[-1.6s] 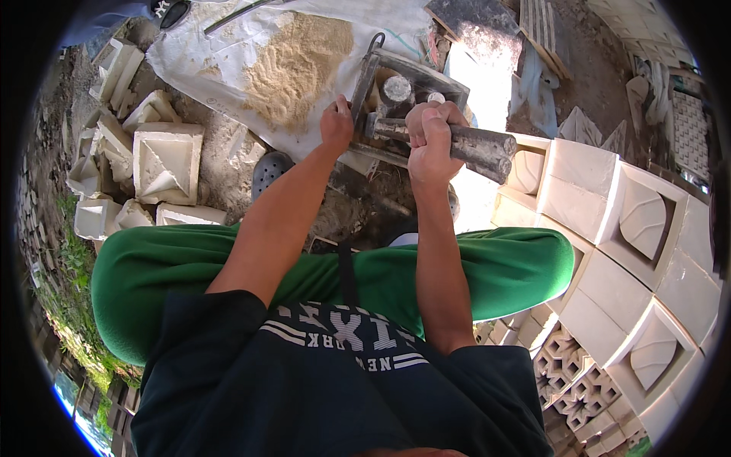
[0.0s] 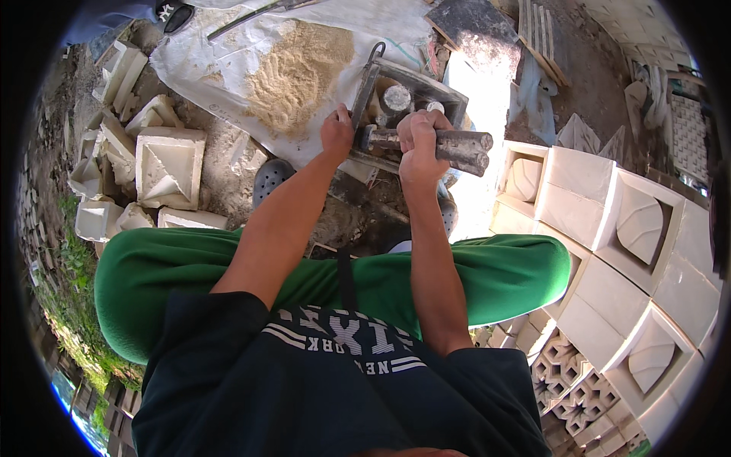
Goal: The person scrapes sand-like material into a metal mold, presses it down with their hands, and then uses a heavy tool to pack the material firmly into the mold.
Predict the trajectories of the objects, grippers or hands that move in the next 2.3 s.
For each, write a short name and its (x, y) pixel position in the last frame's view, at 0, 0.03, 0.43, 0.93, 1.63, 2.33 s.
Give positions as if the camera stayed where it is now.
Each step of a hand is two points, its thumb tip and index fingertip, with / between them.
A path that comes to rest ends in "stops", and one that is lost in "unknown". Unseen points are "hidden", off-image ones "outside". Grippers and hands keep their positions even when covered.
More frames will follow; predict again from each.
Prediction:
heavy metal tamping tool: (432, 145) (437, 149) (447, 154) (427, 131) (441, 87) (450, 60)
right hand: (415, 118)/(421, 140) (420, 119)/(426, 142) (425, 126)/(431, 147) (415, 103)/(420, 126) (428, 60)/(430, 74) (435, 33)/(444, 48)

